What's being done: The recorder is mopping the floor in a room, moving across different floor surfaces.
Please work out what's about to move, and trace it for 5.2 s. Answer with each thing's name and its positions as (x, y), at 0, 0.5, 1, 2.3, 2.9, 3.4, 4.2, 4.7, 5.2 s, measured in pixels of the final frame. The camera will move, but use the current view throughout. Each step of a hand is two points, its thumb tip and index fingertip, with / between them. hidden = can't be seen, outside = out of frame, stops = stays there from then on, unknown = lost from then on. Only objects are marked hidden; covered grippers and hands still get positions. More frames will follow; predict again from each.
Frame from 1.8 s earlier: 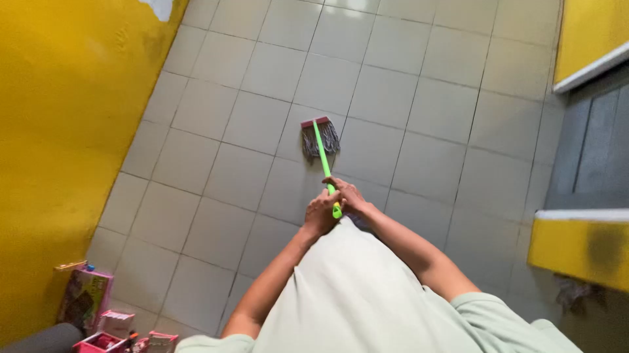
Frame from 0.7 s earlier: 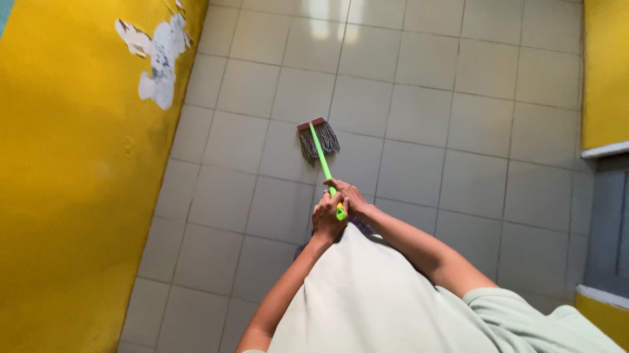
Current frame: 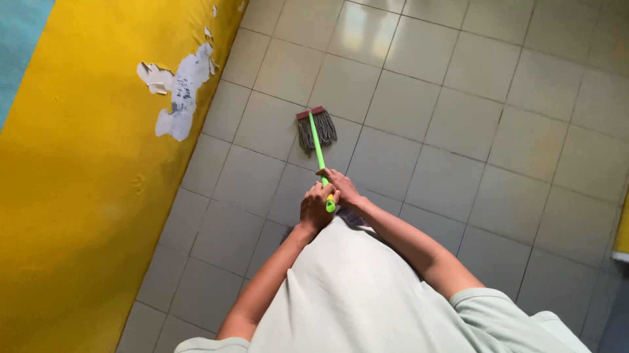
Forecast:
string mop with green handle: (316, 142) (298, 66) outside outside outside outside outside outside outside
left hand: (338, 193)/(332, 193) (323, 111)/(318, 110) (295, 5)/(292, 2) outside outside outside outside outside outside
right hand: (322, 189)/(317, 172) (308, 111)/(304, 101) (285, 20)/(283, 8) outside outside outside outside outside outside

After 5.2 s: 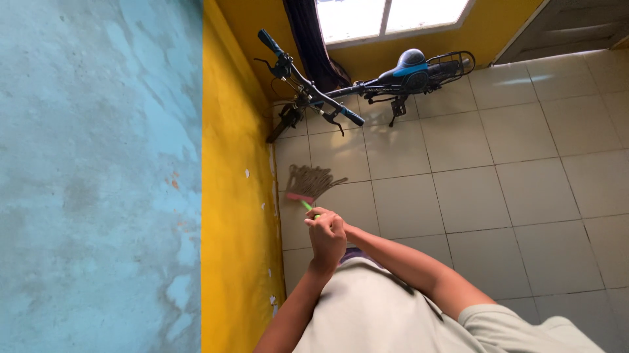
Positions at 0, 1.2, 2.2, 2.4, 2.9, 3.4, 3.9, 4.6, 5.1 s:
string mop with green handle: (308, 195) (515, 211) (426, 281) (378, 293) outside (441, 348) outside outside outside
left hand: (335, 217)/(338, 222) (536, 262)/(520, 258) (429, 348)/(421, 351) outside outside outside outside outside outside
right hand: (313, 221)/(314, 218) (475, 230)/(479, 234) (394, 299)/(398, 294) (361, 314)/(367, 310) (343, 344)/(357, 339) (436, 327)/(439, 321) outside outside outside

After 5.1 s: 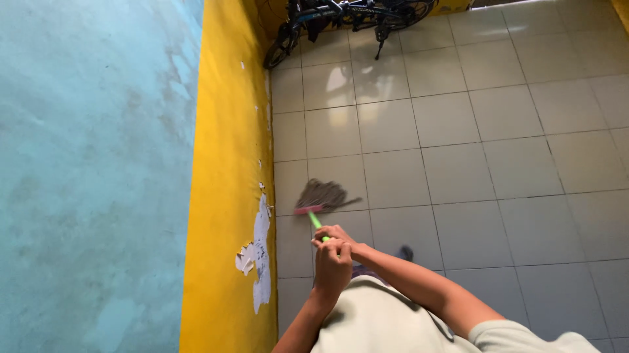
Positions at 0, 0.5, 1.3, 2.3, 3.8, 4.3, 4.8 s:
string mop with green handle: (316, 208) (330, 246) (538, 245) (464, 321) outside outside outside
left hand: (344, 244)/(347, 251) (374, 240)/(369, 256) (536, 296)/(527, 301) outside outside outside outside
right hand: (313, 240)/(318, 238) (345, 248)/(347, 243) (482, 265)/(486, 267) (392, 322)/(400, 321) outside outside outside

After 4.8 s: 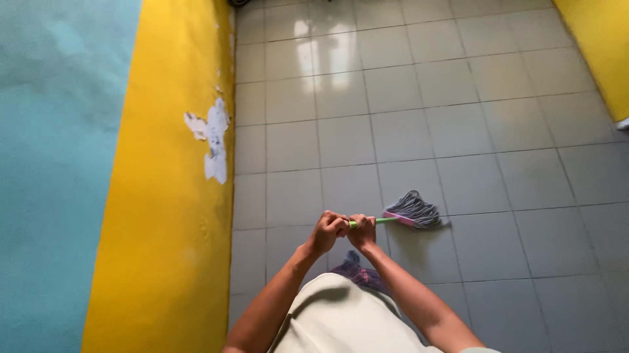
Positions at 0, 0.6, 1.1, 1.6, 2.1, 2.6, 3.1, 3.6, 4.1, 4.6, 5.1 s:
string mop with green handle: (401, 216) (229, 277) (233, 335) (377, 293) (476, 352) outside outside outside outside outside outside
left hand: (342, 225)/(338, 234) (282, 310)/(285, 317) (254, 342)/(254, 352) outside outside outside outside outside outside outside outside
right hand: (344, 223)/(350, 229) (254, 306)/(256, 301) (262, 318)/(266, 316) (361, 312)/(363, 305) (412, 348)/(417, 350) outside outside outside outside outside outside

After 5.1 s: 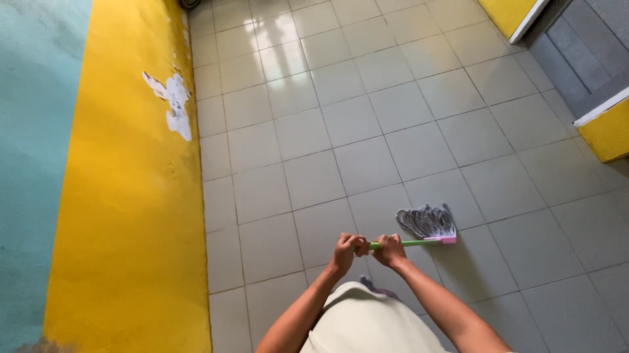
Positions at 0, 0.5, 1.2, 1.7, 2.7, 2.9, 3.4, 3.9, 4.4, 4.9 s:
string mop with green handle: (425, 234) (359, 266) (200, 332) (276, 342) outside outside outside outside outside outside
left hand: (360, 239)/(355, 252) (292, 280)/(289, 293) outside outside outside outside outside outside outside outside
right hand: (372, 246)/(376, 250) (307, 276)/(313, 278) outside/(227, 347) (305, 343)/(295, 334) (380, 352)/outside outside outside outside outside outside

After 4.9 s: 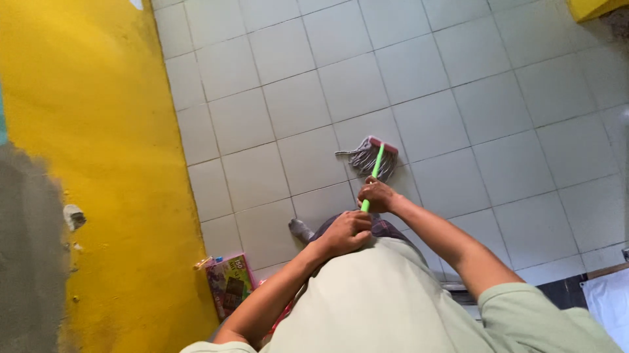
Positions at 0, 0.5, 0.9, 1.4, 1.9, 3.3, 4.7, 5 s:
string mop with green handle: (375, 165) (415, 132) (423, 98) (409, 22) outside outside outside outside
left hand: (368, 235)/(363, 234) (412, 188)/(412, 192) (421, 147)/(422, 152) (427, 60)/(425, 66) outside outside outside outside
right hand: (360, 205)/(366, 205) (396, 179)/(396, 163) (394, 155)/(401, 129) (401, 78)/(395, 61) (397, 27)/(391, 7) outside outside outside

